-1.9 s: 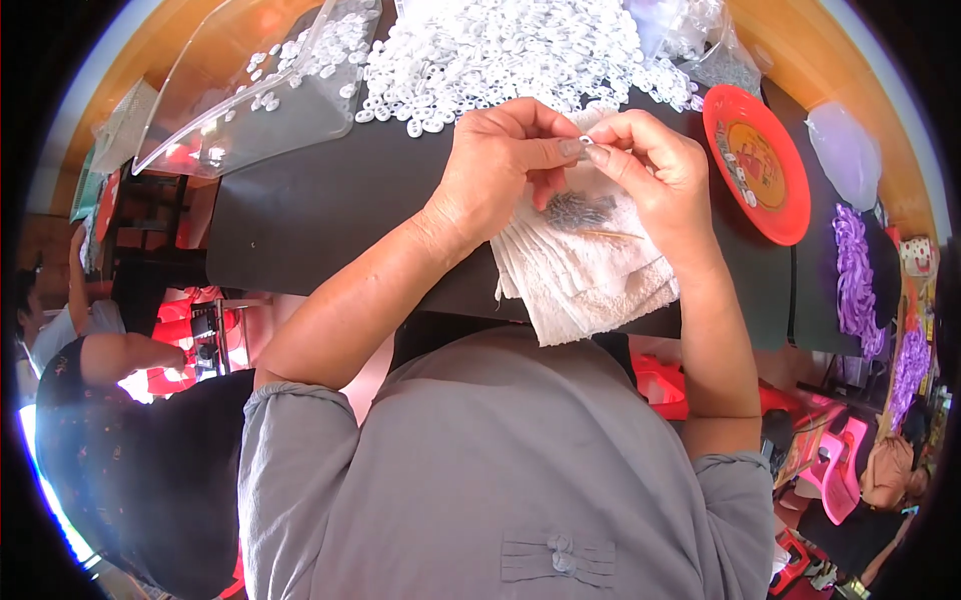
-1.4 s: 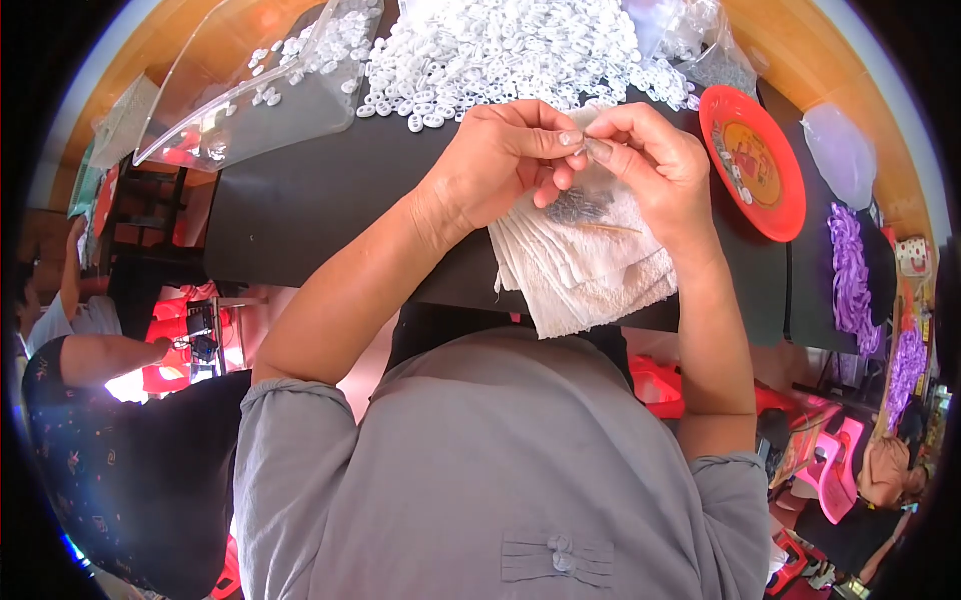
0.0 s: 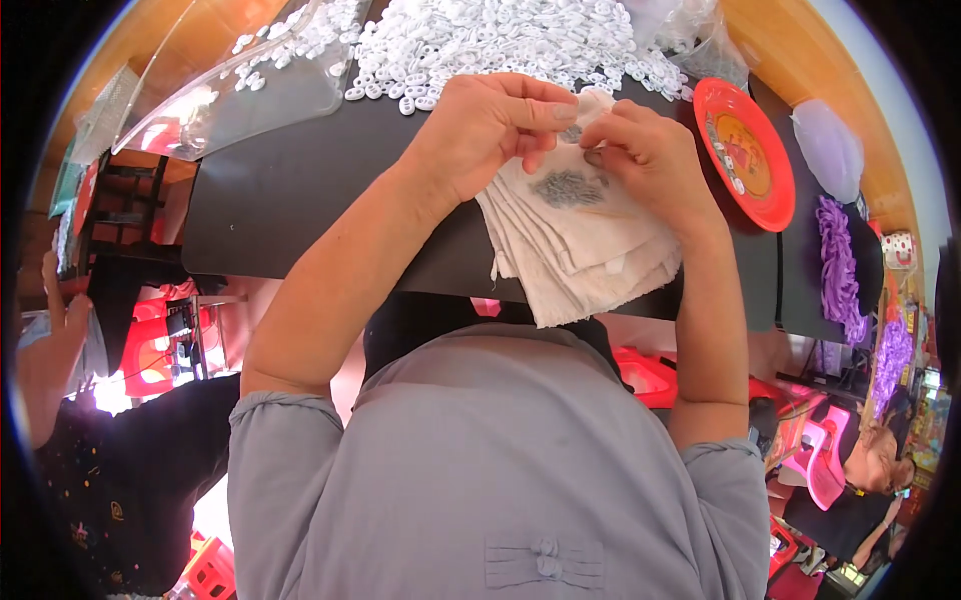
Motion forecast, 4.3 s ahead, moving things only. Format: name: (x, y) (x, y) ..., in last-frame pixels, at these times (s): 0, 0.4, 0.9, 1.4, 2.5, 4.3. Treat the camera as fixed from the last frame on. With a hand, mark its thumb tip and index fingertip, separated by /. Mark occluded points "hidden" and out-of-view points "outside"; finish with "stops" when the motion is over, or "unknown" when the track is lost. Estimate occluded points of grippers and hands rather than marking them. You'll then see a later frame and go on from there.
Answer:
left hand: (560, 104)/(566, 106) (560, 110)/(565, 118) (557, 118)/(568, 123) (581, 123)/(578, 133) (570, 113)/(570, 122) (574, 119)/(569, 130)
right hand: (612, 148)/(596, 139) (609, 131)/(604, 123) (592, 130)/(594, 117) (604, 115)/(604, 106) (607, 124)/(606, 118) (605, 130)/(601, 119)

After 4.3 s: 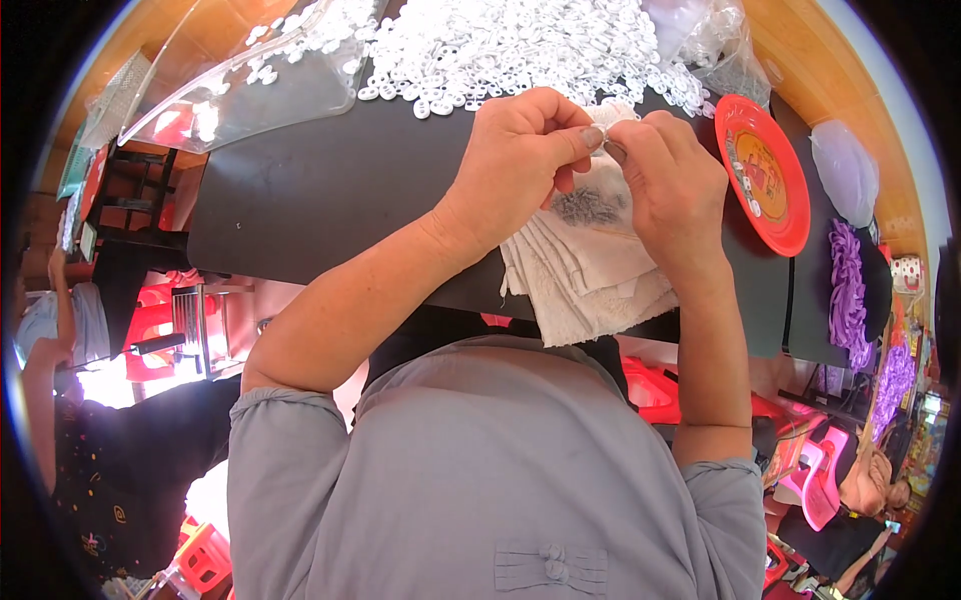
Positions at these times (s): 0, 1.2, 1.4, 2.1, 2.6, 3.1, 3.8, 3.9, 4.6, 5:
left hand: (595, 134)/(590, 144) (592, 143)/(587, 148) (588, 136)/(582, 140) (499, 52)/(499, 61) (476, 43)/(476, 51) (469, 39)/(470, 46) (453, 31)/(456, 38) (462, 33)/(466, 41) (544, 91)/(543, 101) (558, 106)/(554, 115)
right hand: (626, 147)/(623, 135) (609, 148)/(606, 150) (604, 146)/(598, 146) (612, 128)/(615, 124) (538, 90)/(529, 84) (524, 106)/(501, 100) (511, 112)/(496, 106) (559, 114)/(550, 106) (638, 159)/(633, 152) (634, 166)/(635, 153)

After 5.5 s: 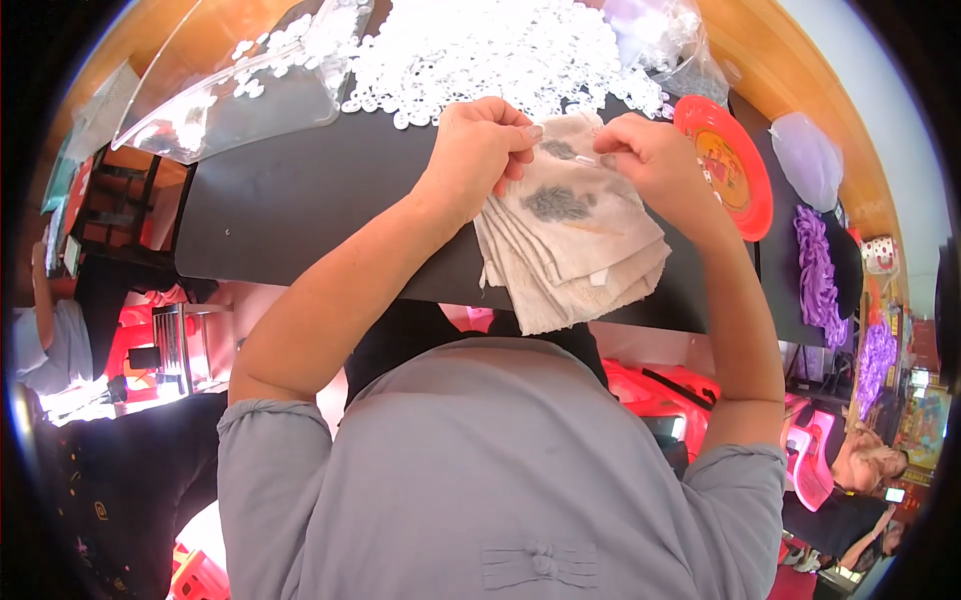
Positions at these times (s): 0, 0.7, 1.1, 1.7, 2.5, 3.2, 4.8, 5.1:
white oval plastic shell: (605, 157) (606, 146) (607, 139) (581, 112) (589, 111) (595, 121) (590, 122) (582, 124)
left hand: (536, 129)/(531, 138) (543, 138)/(537, 147) (541, 132)/(536, 140) (547, 110)/(543, 118) (562, 108)/(559, 120) (573, 115)/(573, 118) (562, 121)/(559, 132) (561, 120)/(559, 134)
right hand: (612, 155)/(609, 148) (609, 156)/(603, 151) (614, 143)/(611, 140) (592, 106)/(583, 118) (601, 108)/(590, 117) (610, 113)/(599, 126) (605, 117)/(599, 132) (595, 120)/(591, 134)

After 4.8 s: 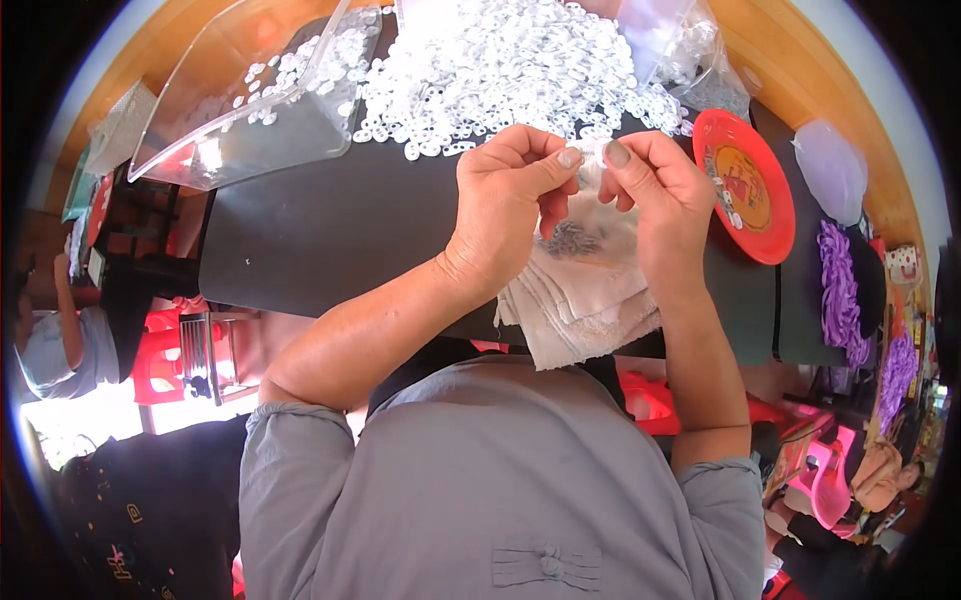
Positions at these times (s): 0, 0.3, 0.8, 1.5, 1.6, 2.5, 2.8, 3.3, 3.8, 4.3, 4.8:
white oval plastic shell: (599, 151) (591, 152) (593, 152) (604, 158) (605, 172) (601, 191) (596, 192) (592, 194) (572, 156) (453, 121) (575, 189)
left hand: (571, 151)/(568, 162) (570, 150)/(568, 163) (568, 151)/(566, 164) (602, 171)/(596, 161) (611, 185)/(606, 162) (617, 215)/(598, 181) (609, 218)/(591, 188) (608, 214)/(587, 191) (579, 158)/(554, 136) (448, 123)/(440, 94) (582, 211)/(572, 178)
right hand: (614, 147)/(609, 161) (604, 149)/(602, 162) (608, 148)/(606, 159) (623, 148)/(615, 163) (623, 154)/(616, 169) (616, 175)/(603, 188) (613, 181)/(601, 197) (609, 185)/(601, 208) (617, 156)/(600, 177) (612, 156)/(601, 174) (596, 169)/(583, 186)

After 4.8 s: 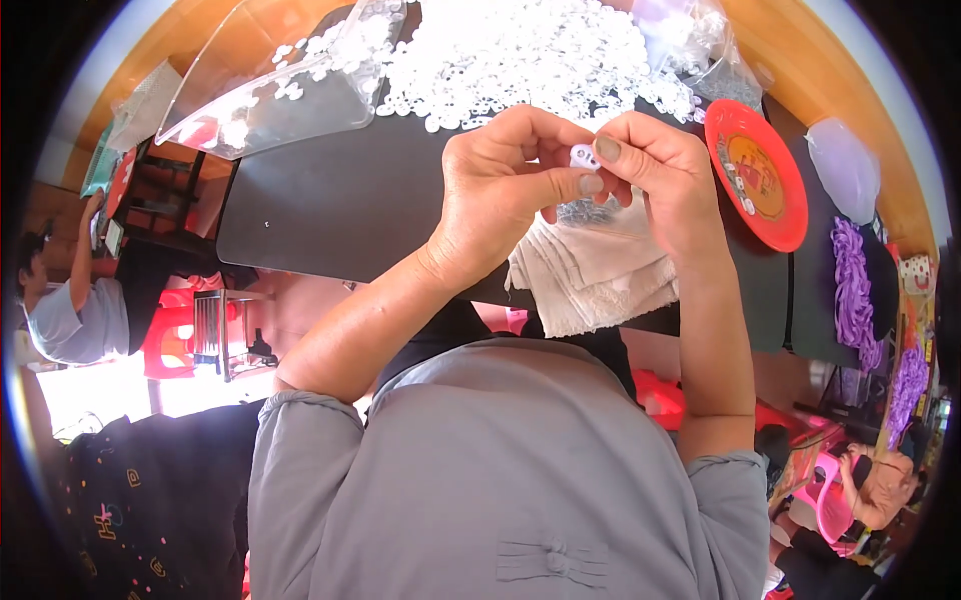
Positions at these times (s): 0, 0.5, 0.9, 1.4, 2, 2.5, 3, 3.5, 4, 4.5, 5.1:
white oval plastic shell: (584, 156) (579, 167) (577, 169) (573, 181) (579, 187) (562, 188) hidden hidden hidden hidden hidden
left hand: (591, 177)/(582, 145) (578, 180)/(569, 153) (584, 185)/(574, 158) (582, 197)/(570, 174) (582, 206)/(572, 173) (574, 205)/(556, 188) (331, 1)/outside (536, 113)/(536, 96) (520, 116)/(509, 113) (544, 126)/(537, 129) (538, 131)/(539, 124)
right hand: (605, 136)/(593, 156) (597, 145)/(589, 162) (590, 154)/(588, 166) (590, 162)/(586, 179) (591, 168)/(592, 183) (576, 170)/(579, 183) (605, 243)/(574, 223) outside (640, 188)/(624, 158) (598, 153)/(592, 148) (612, 156)/(607, 150)

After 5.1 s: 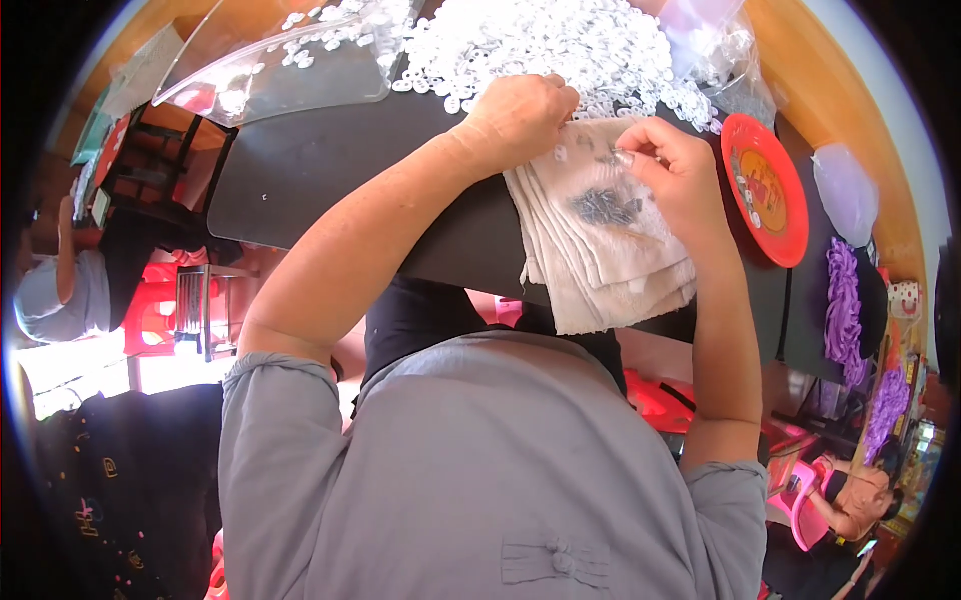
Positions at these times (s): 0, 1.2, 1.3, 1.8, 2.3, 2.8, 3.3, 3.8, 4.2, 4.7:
small white plastic insert: (560, 153) (607, 135) (614, 129) (637, 136) (622, 139) (643, 202) (645, 204) (646, 171) (631, 159) (638, 134)
left hand: (558, 124)/(560, 117) (595, 140)/(590, 132) (606, 137)/(600, 129) (622, 142)/(624, 134) (613, 130)/(609, 137) (609, 130)/(609, 136) (626, 198)/(633, 190) (633, 170)/(632, 168) (621, 159)/(616, 146) (625, 136)/(620, 141)
right hand: (633, 158)/(629, 151) (647, 150)/(635, 138) (648, 148)/(635, 133) (650, 137)/(642, 115) (642, 146)/(635, 128) (644, 145)/(632, 126) (686, 126)/(686, 121) (669, 137)/(667, 130) (641, 147)/(635, 138) (645, 137)/(643, 130)

